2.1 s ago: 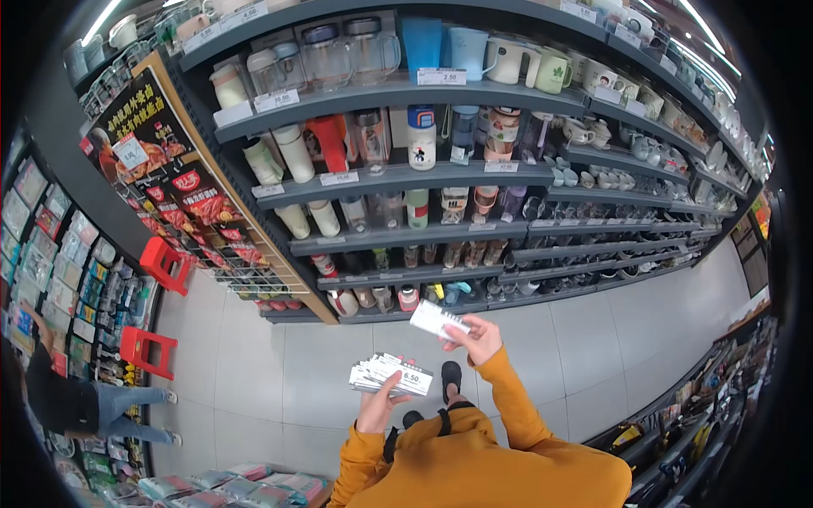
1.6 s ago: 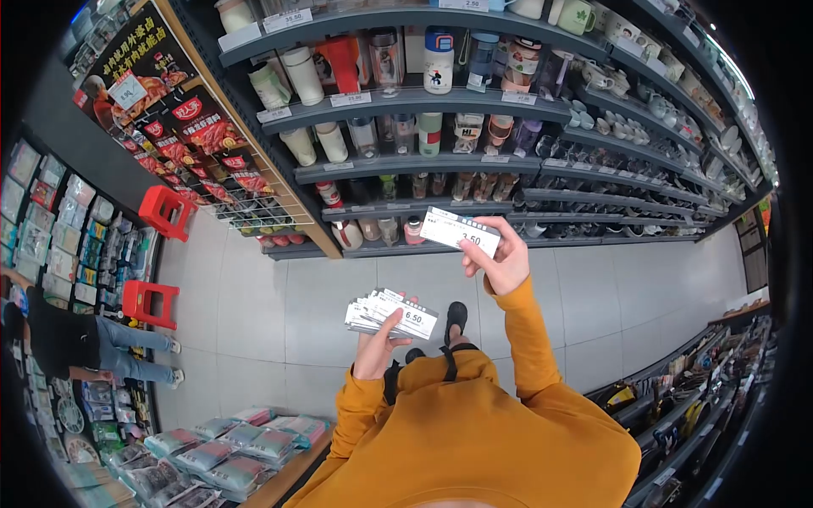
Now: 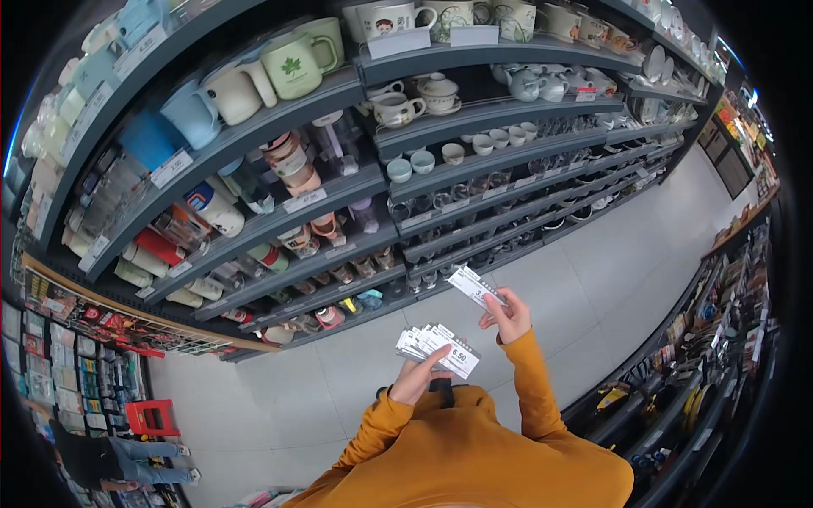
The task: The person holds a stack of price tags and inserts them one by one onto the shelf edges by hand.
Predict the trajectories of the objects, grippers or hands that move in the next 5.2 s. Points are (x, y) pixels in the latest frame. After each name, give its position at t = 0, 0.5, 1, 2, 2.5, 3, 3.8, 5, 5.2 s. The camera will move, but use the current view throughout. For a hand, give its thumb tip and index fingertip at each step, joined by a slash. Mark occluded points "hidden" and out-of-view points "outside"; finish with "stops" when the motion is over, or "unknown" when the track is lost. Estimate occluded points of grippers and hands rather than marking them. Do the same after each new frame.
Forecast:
stack of white price tags: (436, 349) (438, 267) (456, 226) (500, 229) (504, 228) (500, 230) (510, 229) (527, 238) (529, 240)
3.50 price tag: (476, 288) (481, 224) (486, 172) (464, 156) (462, 154) (458, 164) stops
6.50 price tag: (453, 353) (452, 277) (469, 240) (506, 239) (509, 238) (505, 241) (516, 229) (530, 164) (533, 169)
left hand: (445, 347)/(448, 337) (446, 263)/(450, 253) (467, 222)/(468, 215) (508, 223)/(503, 217) (511, 222)/(507, 217) (506, 224)/(502, 219) (522, 222)/(515, 220) (534, 231)/(523, 227) (537, 234)/(524, 230)
right hand: (489, 298)/(486, 298) (497, 229)/(496, 218) (505, 168)/(502, 165) (485, 146)/(480, 148) (483, 143)/(476, 144) (477, 153)/(471, 153) (532, 219)/(531, 219) (556, 158)/(552, 162) (558, 162)/(553, 167)

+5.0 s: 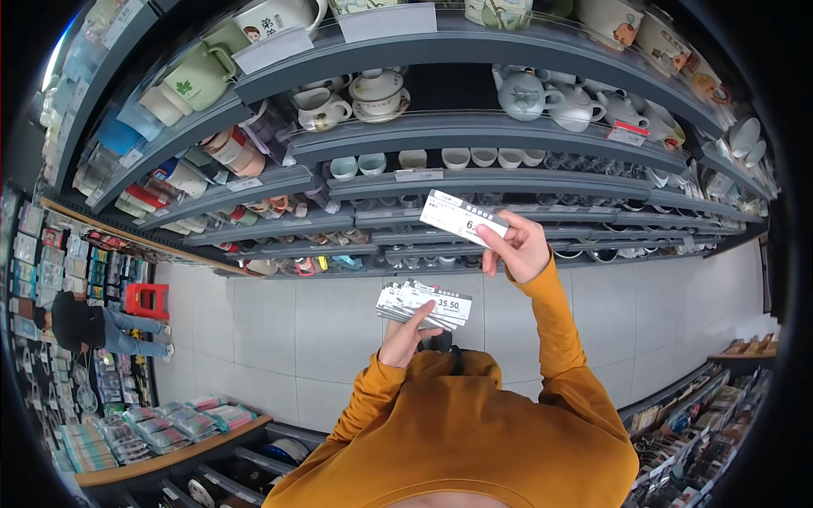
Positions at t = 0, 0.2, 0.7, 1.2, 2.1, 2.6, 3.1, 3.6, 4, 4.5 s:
stack of white price tags: (422, 306) (424, 308) (426, 313) (417, 317) (409, 312) (398, 305) (359, 273) (323, 253) (347, 245) (430, 241)
6.50 price tag: (464, 218) (468, 225) (491, 188) (516, 155) (473, 166) (473, 175) stops
35.50 price tag: (437, 304) (438, 306) (441, 308) (431, 313) (424, 308) (415, 300) (388, 260) (356, 237) (379, 227) (470, 93)
44.50 price tag: hidden hidden hidden hidden hidden hidden hidden (337, 253) (363, 249) (447, 240)
left hand: (429, 304)/(431, 288) (432, 308)/(432, 292) (435, 313)/(436, 299) (424, 317)/(424, 305) (416, 313)/(417, 302) (405, 304)/(404, 292) (374, 267)/(380, 258) (327, 251)/(338, 241) (351, 245)/(361, 234) (438, 240)/(442, 224)
right hand: (483, 233)/(479, 234) (487, 238)/(482, 240) (511, 204)/(511, 194) (525, 160)/(525, 157) (491, 163)/(491, 159) (482, 175)/(482, 169) (399, 264)/(404, 250) (361, 237)/(369, 230) (386, 228)/(389, 214) (494, 92)/(491, 88)

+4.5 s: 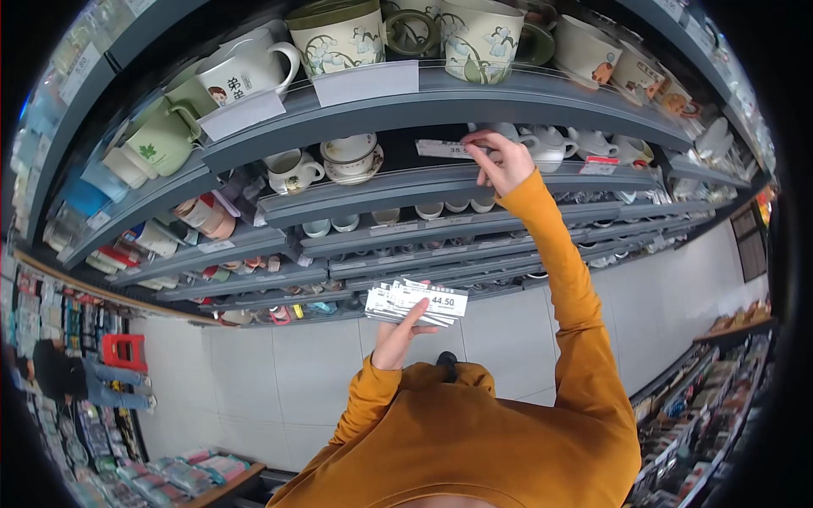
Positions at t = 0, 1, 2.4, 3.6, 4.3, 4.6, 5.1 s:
stack of white price tags: (415, 304) (438, 314) (414, 331) (450, 328) (449, 327) (447, 325) (418, 336)
35.50 price tag: (447, 150) (440, 174) stops
44.50 price tag: (432, 301) (454, 298) (472, 257) (503, 167) stops
47.50 price tag: hidden hidden (429, 320) (465, 317) (470, 308) (469, 305) (434, 308)
51.90 price tag: hidden hidden hidden hidden (467, 330) (465, 328) (435, 332)
left hand: (424, 304)/(424, 285) (451, 306)/(444, 296) (421, 332)/(417, 318) (457, 330)/(454, 315) (464, 320)/(460, 307) (462, 317)/(458, 305) (425, 330)/(422, 314)
right hand: (473, 149)/(469, 143) (490, 289)/(481, 277) (501, 264)/(498, 258) (534, 169)/(525, 152) (497, 312)/(493, 294) (497, 311)/(493, 292) (462, 309)/(456, 290)

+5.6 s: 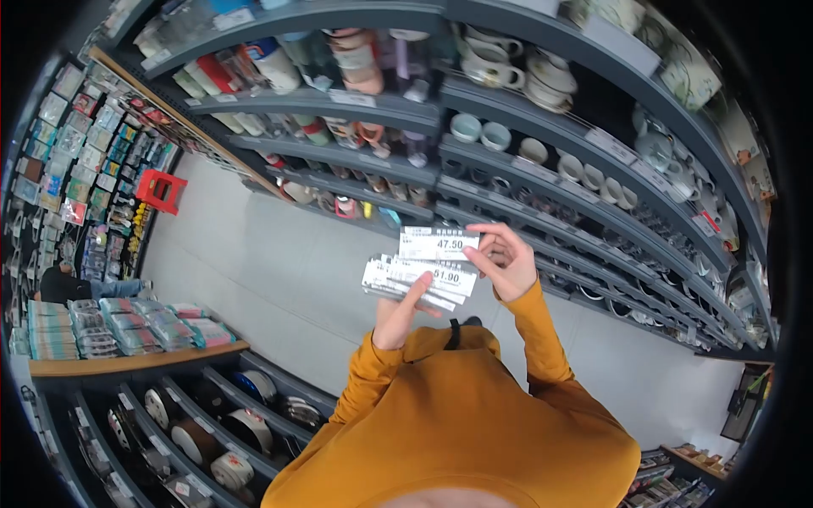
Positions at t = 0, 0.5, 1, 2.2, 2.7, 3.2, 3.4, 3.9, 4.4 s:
stack of white price tags: (417, 282) (236, 286) (209, 215) (167, 154) (160, 156) (161, 156) (160, 155) stops
47.50 price tag: (438, 244) (248, 242) (228, 165) (147, 54) (145, 51) (148, 53) (152, 59) stops
51.90 price tag: (433, 276) (243, 278) (215, 207) (170, 152) (164, 152) (164, 152) (163, 152) (161, 151) (160, 137)
left hand: (423, 277)/(424, 263) (236, 281)/(243, 271) (209, 211)/(215, 206) (164, 154)/(174, 147) (158, 155)/(167, 149) stops
right hand: (468, 255)/(468, 230) (251, 246)/(251, 224) (227, 163)/(231, 150) (138, 65)/(143, 60) (136, 59)/(142, 54) (139, 60)/(142, 54) (142, 61)/(144, 56) (135, 92)/(137, 85) (159, 142)/(163, 142)

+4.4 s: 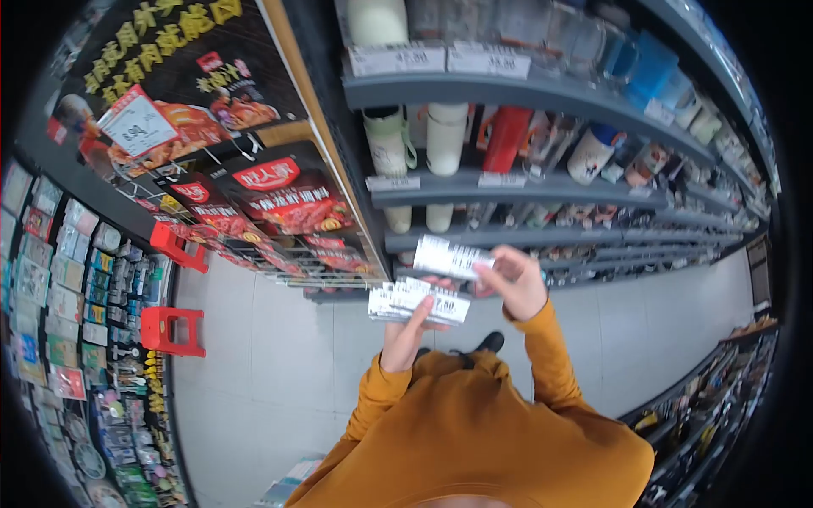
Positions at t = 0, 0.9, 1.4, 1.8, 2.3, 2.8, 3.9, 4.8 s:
stack of white price tags: (417, 305) (433, 305) (432, 305) (405, 324) (389, 328) (388, 317) (422, 311) (508, 307)
51.90 price tag: (453, 259) (485, 254) (476, 246) (426, 230) (403, 231) (401, 239) hidden hidden
7.50 price tag: (432, 305) (449, 302) (446, 303) (420, 321) (404, 323) (402, 314) (442, 288) (528, 278)
left hand: (426, 300)/(430, 281) (434, 299)/(437, 289) (436, 301)/(436, 289) (409, 318)/(410, 310) (393, 320)/(392, 311) (390, 307)/(394, 303) (432, 303)/(436, 295) (520, 307)/(514, 295)
right hand: (479, 271)/(485, 270) (509, 262)/(512, 270) (495, 254)/(494, 257) (440, 233)/(440, 230) (415, 230)/(415, 230) (417, 239)/(414, 233) (467, 294)/(468, 295) (549, 288)/(548, 286)

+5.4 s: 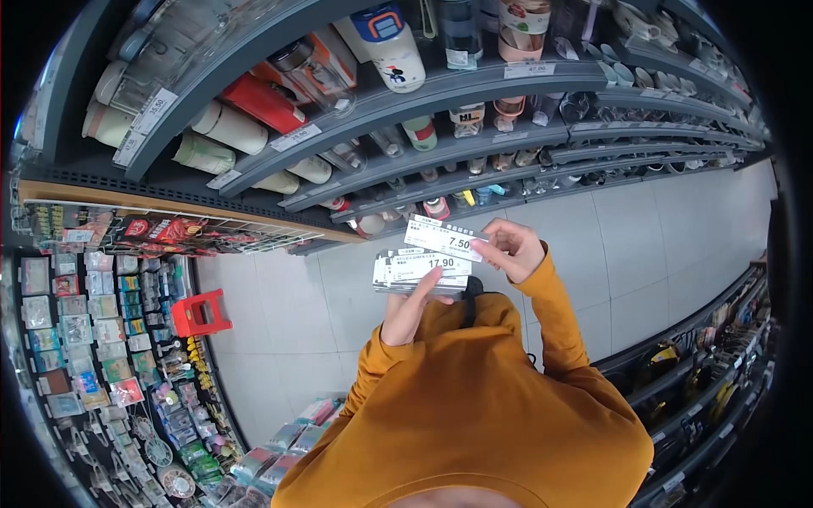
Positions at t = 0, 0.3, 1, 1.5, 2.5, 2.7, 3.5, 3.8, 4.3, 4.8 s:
stack of white price tags: (420, 272) (443, 284) (425, 274) (403, 255) (673, 183) (670, 179) (665, 173) (662, 173) (661, 169) (659, 166)
7.50 price tag: (446, 239) (466, 251) (451, 231) (436, 220) hidden hidden hidden hidden hidden hidden
left hand: (434, 272)/(436, 257) (457, 282)/(458, 269) (435, 275)/(438, 261) (414, 259)/(419, 240) (681, 188)/(676, 182) (679, 182)/(672, 176) (673, 174)/(664, 167) (671, 173)/(662, 167) (669, 169)/(661, 164) (667, 165)/(659, 162)
right hand: (475, 247)/(483, 246) (496, 262)/(499, 255) (477, 244)/(476, 236) (466, 233)/(464, 216) unknown

